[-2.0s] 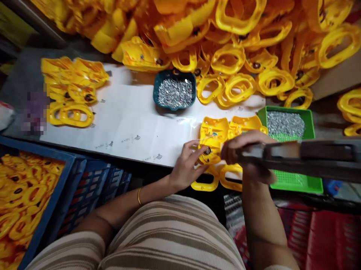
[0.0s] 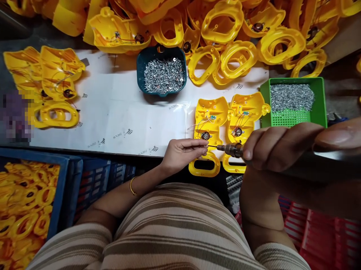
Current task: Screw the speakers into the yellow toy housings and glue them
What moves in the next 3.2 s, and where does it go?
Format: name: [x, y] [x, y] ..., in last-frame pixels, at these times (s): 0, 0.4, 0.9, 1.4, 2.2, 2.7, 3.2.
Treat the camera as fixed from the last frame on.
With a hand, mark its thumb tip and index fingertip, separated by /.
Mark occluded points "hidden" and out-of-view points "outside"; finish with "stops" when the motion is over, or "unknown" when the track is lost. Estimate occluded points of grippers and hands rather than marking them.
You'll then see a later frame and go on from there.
electric screwdriver: [310, 164] [304, 161] [299, 164] [297, 166] [289, 160] [278, 139] [274, 130]
small silver screw: [208, 146] [208, 149] [205, 152] [205, 150] [202, 152] hidden hidden
left hand: [210, 149]/[207, 142] [211, 153]/[210, 141] [211, 155]/[212, 152] [205, 151]/[207, 151] [208, 152]/[205, 141] [208, 150]/[191, 118] [211, 148]/[197, 118]

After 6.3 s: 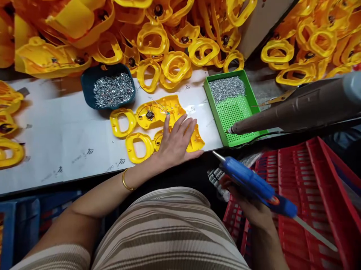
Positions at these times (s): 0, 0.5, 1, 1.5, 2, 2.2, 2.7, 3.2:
blue hot glue gun: [286, 156] [236, 156] [233, 155] [233, 155] [232, 157] [248, 153] [221, 121] [215, 117]
left hand: [201, 148]/[197, 121] [201, 148]/[199, 121] [203, 148]/[199, 122] [203, 148]/[200, 122] [203, 150]/[198, 122] [199, 144]/[194, 116] [189, 118]/[182, 94] [190, 119]/[183, 93]

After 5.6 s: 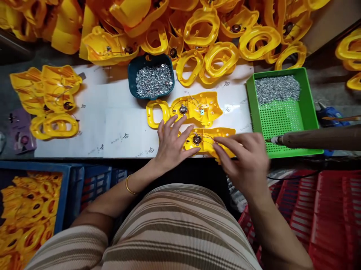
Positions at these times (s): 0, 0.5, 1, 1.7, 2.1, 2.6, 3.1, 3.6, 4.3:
yellow toy housing with speaker: [200, 141] [199, 141] [204, 145] [201, 145] [199, 145] [192, 155] [180, 165] [185, 167] [182, 140]
left hand: [199, 147]/[194, 127] [199, 147]/[194, 128] [231, 146]/[231, 142] [230, 150]/[226, 150] [232, 151]/[225, 152] [221, 159]/[219, 162] [209, 167]/[209, 159] [216, 161]/[222, 152] [187, 125]/[187, 125]

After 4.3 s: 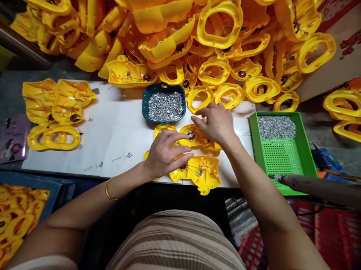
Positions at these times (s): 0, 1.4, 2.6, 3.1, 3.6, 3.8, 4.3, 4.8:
yellow toy housing with speaker: [187, 170] [187, 170] [187, 170] [187, 170] [187, 170] [187, 170] [180, 167] [179, 167]
left hand: [191, 152]/[191, 151] [218, 135]/[215, 137] [216, 135]/[216, 131] [224, 135]/[221, 129] [206, 132]/[207, 118] [176, 147]/[179, 136] [171, 169]/[173, 150] [199, 166]/[202, 161]
right hand: [194, 116]/[196, 116] [225, 137]/[218, 132] [220, 135]/[213, 132] [222, 133]/[216, 130] [222, 126]/[215, 128] [231, 144]/[229, 137] [223, 197]/[219, 191] [207, 175]/[209, 162]

